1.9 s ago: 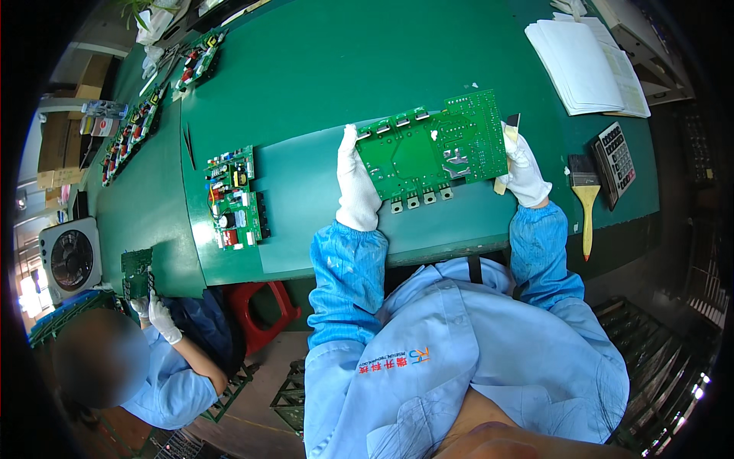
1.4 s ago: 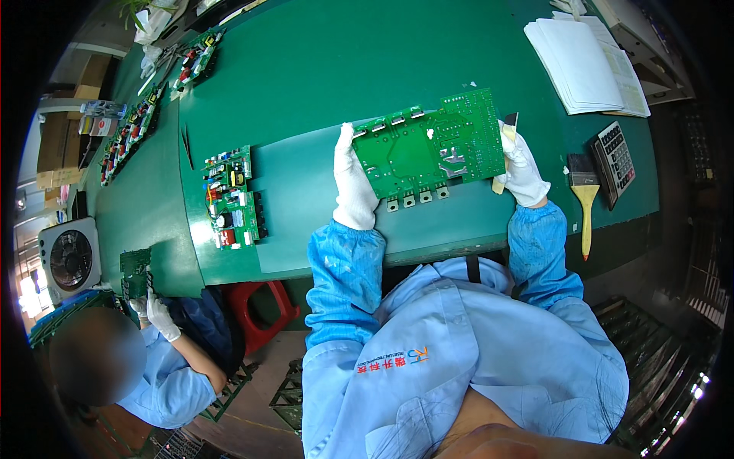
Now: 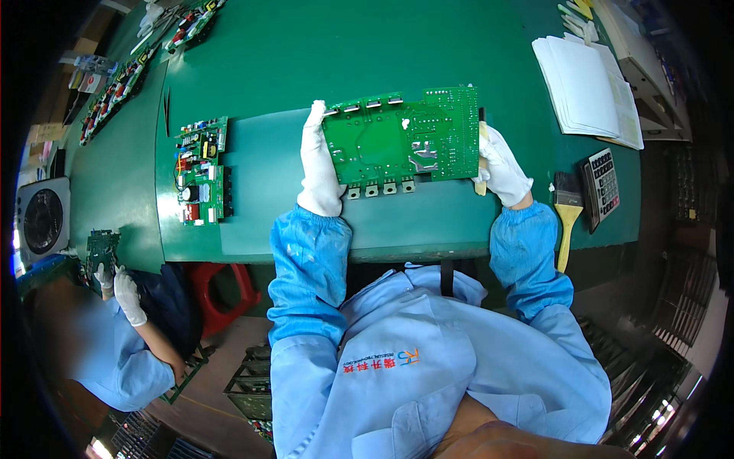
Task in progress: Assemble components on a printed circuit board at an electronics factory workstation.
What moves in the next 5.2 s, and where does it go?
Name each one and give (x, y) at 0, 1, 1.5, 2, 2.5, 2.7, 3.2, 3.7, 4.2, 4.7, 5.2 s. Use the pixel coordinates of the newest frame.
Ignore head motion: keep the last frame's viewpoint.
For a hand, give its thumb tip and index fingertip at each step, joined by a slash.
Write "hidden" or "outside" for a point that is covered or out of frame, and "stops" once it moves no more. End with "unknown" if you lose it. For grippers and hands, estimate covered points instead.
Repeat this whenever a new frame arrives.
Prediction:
green circuit board with components: (401, 140) (387, 126) stops
blade with yellow taped handle: (482, 147) (470, 127) (467, 128) stops
left hand: (313, 100)/(355, 102) (298, 100)/(325, 98) (291, 106)/(309, 99) (290, 110)/(307, 101) (289, 109)/(309, 103) (286, 111)/(303, 102) (287, 114)/(300, 105) (289, 114)/(300, 104) (291, 114)/(301, 104) (285, 118)/(293, 106) (290, 114)/(306, 108)
right hand: (474, 132)/(458, 131) (459, 111)/(446, 115) (455, 113)/(444, 119) (453, 114)/(441, 120) (454, 114)/(441, 117) (454, 114)/(440, 116) (454, 116)/(440, 117) (454, 114)/(442, 116) (453, 116)/(438, 116) (451, 116)/(444, 125) (450, 115)/(440, 122)

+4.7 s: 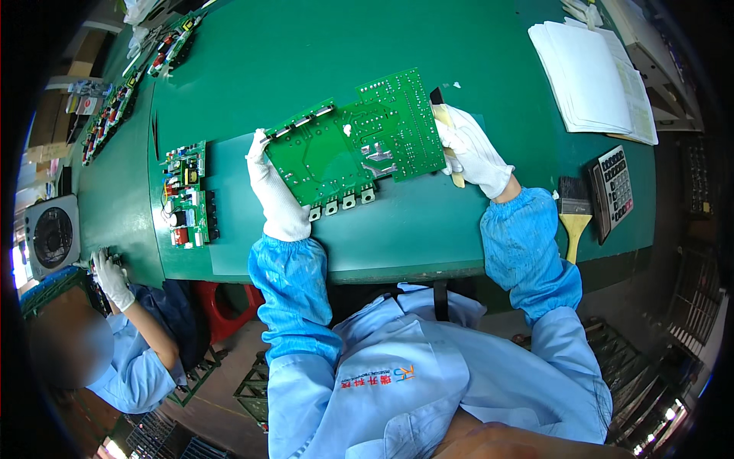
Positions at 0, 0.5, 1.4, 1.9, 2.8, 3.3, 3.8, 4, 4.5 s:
green circuit board with components: (354, 140) (354, 139) (351, 140) (350, 132) (347, 137) (329, 132) (231, 191) (228, 199) (179, 201)
blade with yellow taped handle: (447, 134) (447, 133) (446, 136) (451, 131) (453, 133) (457, 132) (464, 133) stops
green circuit board with components: (189, 195) (189, 195) (189, 195) (189, 195) (189, 195) (189, 195) (189, 195) (189, 195) (153, 214)
left hand: (253, 141)/(265, 126) (256, 138)/(274, 128) (248, 132)/(290, 118) (313, 141)/(318, 115) (277, 136)/(319, 128) (291, 150)/(309, 127) (267, 203)/(253, 176) (261, 210)/(253, 190) (211, 211)/(203, 189)
right hand: (429, 122)/(426, 131) (428, 121)/(421, 128) (428, 118)/(427, 128) (439, 97)/(423, 105) (434, 101)/(426, 116) (441, 98)/(416, 94) (443, 98)/(421, 90) (438, 95)/(419, 87) (450, 95)/(427, 89)

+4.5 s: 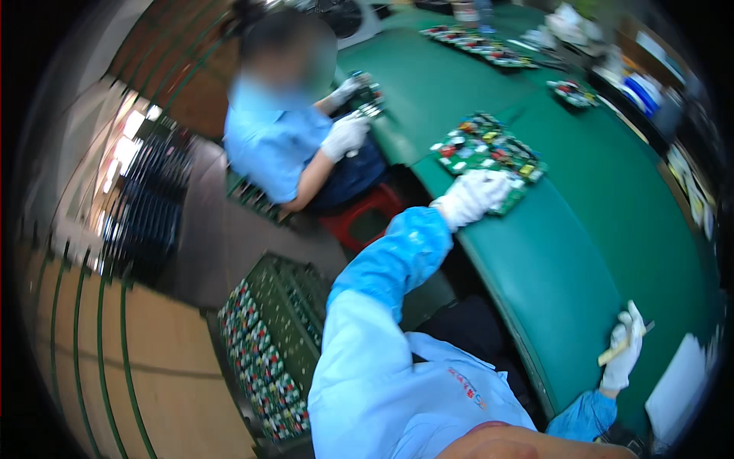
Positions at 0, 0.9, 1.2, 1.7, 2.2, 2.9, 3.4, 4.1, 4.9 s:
blade with yellow taped handle: (622, 347) (623, 343) (624, 344) (626, 338) (633, 341) (628, 337) (626, 340) (637, 335) (626, 321)
green circuit board with components: (572, 94) (572, 94) (574, 101) (608, 169) (630, 289) (623, 289) (607, 292) (608, 304) (608, 303)
left hand: (493, 198)/(511, 186) (563, 108)/(555, 78) (579, 96)/(564, 79) (607, 132)/(611, 140) (609, 311)/(623, 291) (624, 292)/(631, 286) (620, 291)/(620, 293) (619, 317)/(617, 315) (616, 304)/(616, 302)
right hand: (638, 322)/(632, 307) (639, 323)/(626, 311) (638, 325)/(625, 312) (642, 319)/(631, 301) (652, 322)/(649, 305) (648, 319)/(644, 308) (641, 319)/(637, 308) (636, 323)/(643, 314) (624, 322)/(637, 307)

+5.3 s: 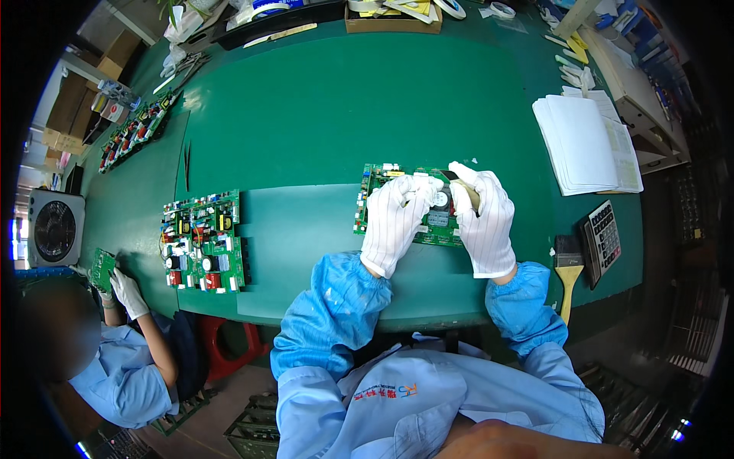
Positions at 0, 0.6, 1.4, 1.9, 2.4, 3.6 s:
blade with yellow taped handle: (463, 189) (454, 188) (455, 190) (455, 189) (455, 189) (445, 192)
left hand: (427, 188)/(431, 187) (425, 192)/(427, 188) (416, 201)/(432, 183) (423, 194)/(432, 187) stops

